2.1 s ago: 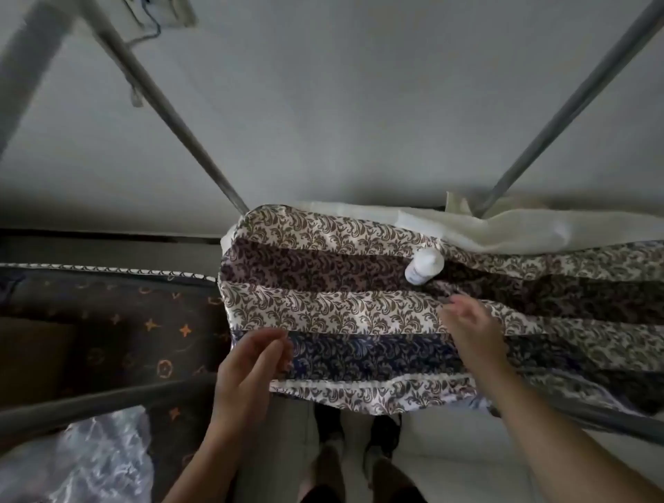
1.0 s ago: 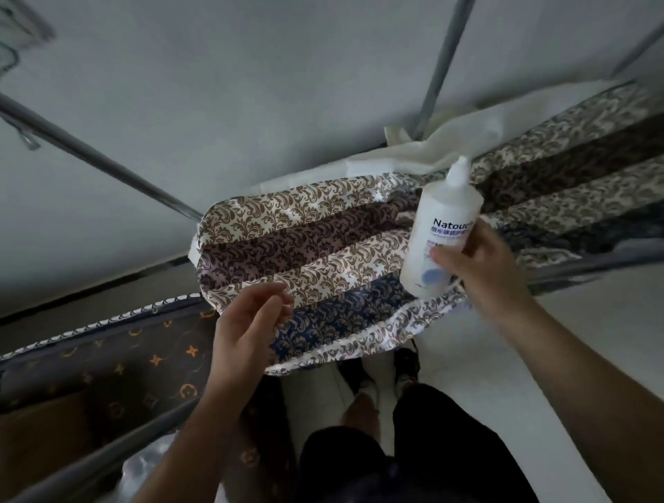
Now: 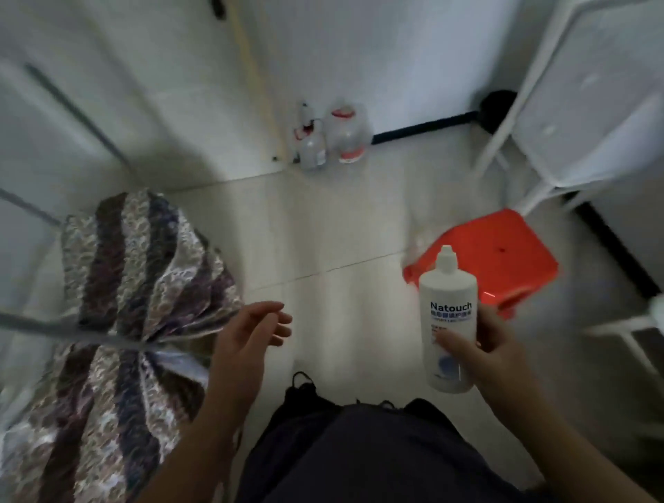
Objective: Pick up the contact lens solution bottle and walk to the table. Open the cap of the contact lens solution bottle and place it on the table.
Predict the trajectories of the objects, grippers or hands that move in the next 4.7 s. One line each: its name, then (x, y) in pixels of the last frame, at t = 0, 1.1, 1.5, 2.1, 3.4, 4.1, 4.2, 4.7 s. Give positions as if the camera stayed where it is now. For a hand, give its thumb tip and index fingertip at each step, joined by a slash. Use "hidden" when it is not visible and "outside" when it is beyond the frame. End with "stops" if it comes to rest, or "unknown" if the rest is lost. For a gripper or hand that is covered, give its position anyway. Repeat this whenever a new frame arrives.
white contact lens solution bottle: (449, 325) outside outside outside outside outside outside outside
small white bottle cap: (446, 255) outside outside outside outside hidden hidden hidden
left hand: (271, 316)/(284, 309) outside outside outside outside outside outside outside
right hand: (439, 335)/(443, 303) outside outside outside outside outside outside outside

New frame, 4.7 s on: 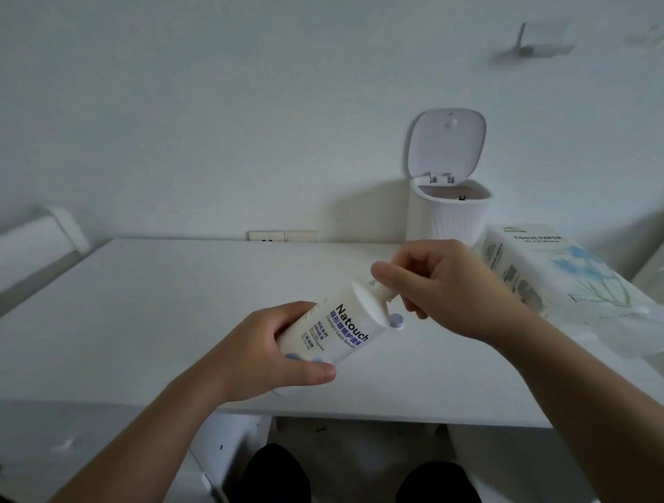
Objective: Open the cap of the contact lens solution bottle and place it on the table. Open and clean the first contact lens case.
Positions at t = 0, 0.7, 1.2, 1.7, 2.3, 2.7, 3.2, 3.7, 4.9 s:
white contact lens solution bottle: (332, 332) (333, 291) (315, 269) (302, 269) (298, 268) (289, 260) (288, 240) (294, 234) (294, 234)
small white bottle cap: hidden (379, 249) (396, 240) (369, 267) stops
white contact lens case base: (388, 324) (388, 324) (388, 324) (388, 324) (388, 324) (388, 324) (388, 324) (386, 324) (382, 336)
purple lens case lid: (380, 322) (380, 322) (380, 322) (380, 322) (380, 322) (380, 322) (380, 322) (378, 322) (373, 333)
left hand: (331, 373)/(333, 320) (331, 325)/(333, 285) (321, 291)/(315, 271) (313, 290)/(301, 269) (311, 287)/(298, 266) (302, 276)/(292, 262) (300, 254)/(283, 238) (386, 328)/(385, 303) (380, 340)/(375, 328)
right hand: (373, 268)/(392, 289) (368, 249)/(370, 250) (390, 243)/(397, 239) (370, 268)/(368, 264) (390, 274)/(389, 270) (397, 286)/(396, 284) (389, 325)/(393, 310) (387, 327)/(393, 315) (389, 332)/(385, 316)

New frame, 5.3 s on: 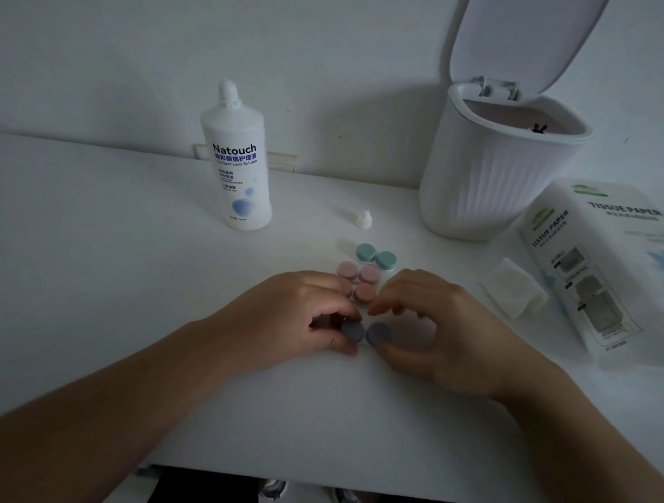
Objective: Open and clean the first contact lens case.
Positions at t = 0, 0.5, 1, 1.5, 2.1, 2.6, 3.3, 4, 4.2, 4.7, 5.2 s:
purple lens case lid: (379, 334) (378, 334) (378, 331) (439, 270) (434, 256) stops
left hand: (359, 347)/(356, 323) (357, 348)/(353, 328) (359, 350)/(361, 325) (361, 349)/(355, 327) (363, 352)/(358, 323) (366, 348)/(361, 316) (377, 347)/(356, 333) (372, 355)/(369, 313) (350, 349)/(376, 319) (358, 345)/(377, 314) (370, 355)/(370, 329)
right hand: (377, 343)/(370, 316) (365, 349)/(377, 329) (385, 344)/(371, 333) (426, 273)/(445, 268) (436, 254)/(436, 239) (376, 354)/(379, 322) (372, 349)/(381, 333) stops

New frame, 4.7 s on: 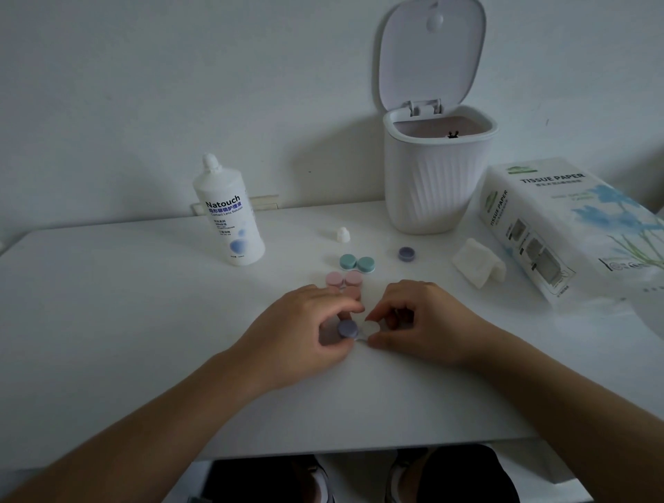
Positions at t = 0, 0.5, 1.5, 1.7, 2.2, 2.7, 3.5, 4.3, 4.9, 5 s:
white contact lens case base: (359, 331) (360, 330) (359, 331) (359, 331) (358, 331) (356, 331) (351, 320) (381, 118) (416, 92) (419, 96)
purple lens case lid: (348, 329) (350, 327) (291, 282) stops
folded white tissue: (478, 262) (478, 262) (478, 262) (478, 262) (478, 262) (478, 262) (456, 246) stops
left hand: (350, 336)/(361, 308) (360, 341)/(359, 322) (298, 289)/(290, 279) (295, 285)/(288, 277) (350, 353)/(345, 322) (351, 345)/(348, 331) (344, 335)/(340, 324) (373, 128)/(369, 125) (414, 86)/(420, 87) (416, 84)/(416, 92)
right hand: (367, 338)/(371, 322) (367, 338)/(371, 323) (369, 338)/(371, 323) (368, 339)/(369, 324) (369, 337)/(365, 318) (393, 295)/(386, 273) (459, 251)/(463, 258) (456, 250)/(466, 266) (454, 251)/(459, 264) (453, 249)/(467, 267)

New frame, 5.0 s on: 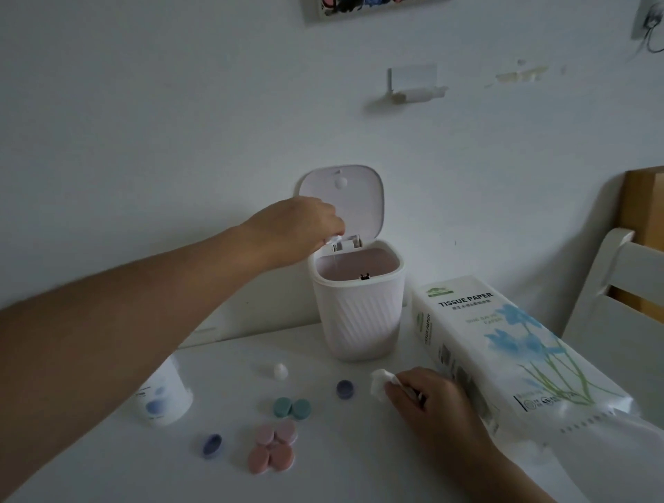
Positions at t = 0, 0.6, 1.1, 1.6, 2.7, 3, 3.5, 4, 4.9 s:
white contact lens case base: (334, 241) hidden hidden hidden (286, 423) (275, 408) (272, 413) (279, 426) (276, 423)
folded white tissue: (385, 384) (386, 383) (385, 386) (388, 389) (320, 368) (278, 383) (278, 433) (287, 434) (285, 456)
left hand: (328, 233)/(332, 236) (318, 234)/(329, 245) (314, 233)/(327, 241) (313, 243)/(322, 256) (276, 438)/(275, 420) (268, 425)/(263, 407) (272, 430)/(278, 400) (288, 440)/(276, 419) (276, 425)/(283, 415)
right hand: (388, 382)/(403, 402) (388, 382)/(398, 403) (387, 384)/(400, 401) (390, 386)/(416, 406) (339, 366)/(342, 394) (296, 381)/(294, 401) (284, 429)/(303, 422) (297, 404)/(293, 428) (290, 429)/(294, 453)

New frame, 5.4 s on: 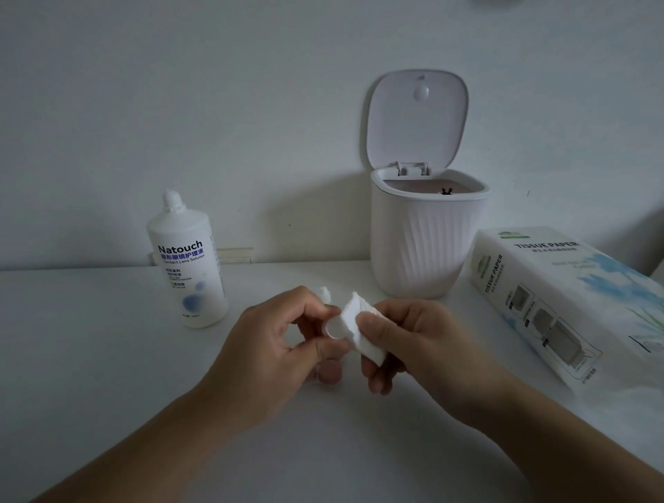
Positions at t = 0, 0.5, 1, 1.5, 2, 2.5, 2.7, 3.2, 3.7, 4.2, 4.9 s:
white contact lens case base: (339, 328) (344, 324) (333, 312) (330, 341) (333, 318) (341, 332) (330, 325) (332, 333) (321, 317) (316, 338) (342, 336)
folded white tissue: (363, 327) (367, 318) (374, 300) (358, 313) (362, 322) (366, 323) (351, 350) (355, 360) (385, 285) (352, 334) (366, 325)
left hand: (351, 338)/(338, 321) (355, 336)/(331, 329) (322, 311)/(335, 290) (337, 328)/(342, 298) (330, 331)/(341, 304) (351, 348)/(335, 332) (323, 332)/(349, 309) (315, 344)/(348, 318) (316, 312)/(339, 280) (337, 350)/(342, 322) (356, 354)/(339, 334)
right hand: (357, 315)/(355, 347) (363, 306)/(355, 337) (379, 288)/(362, 299) (361, 303)/(344, 315) (356, 312)/(349, 327) (356, 313)/(345, 331) (344, 336)/(339, 354) (345, 343)/(345, 366) (390, 277)/(376, 283) (342, 330)/(339, 339) (360, 314)/(349, 338)

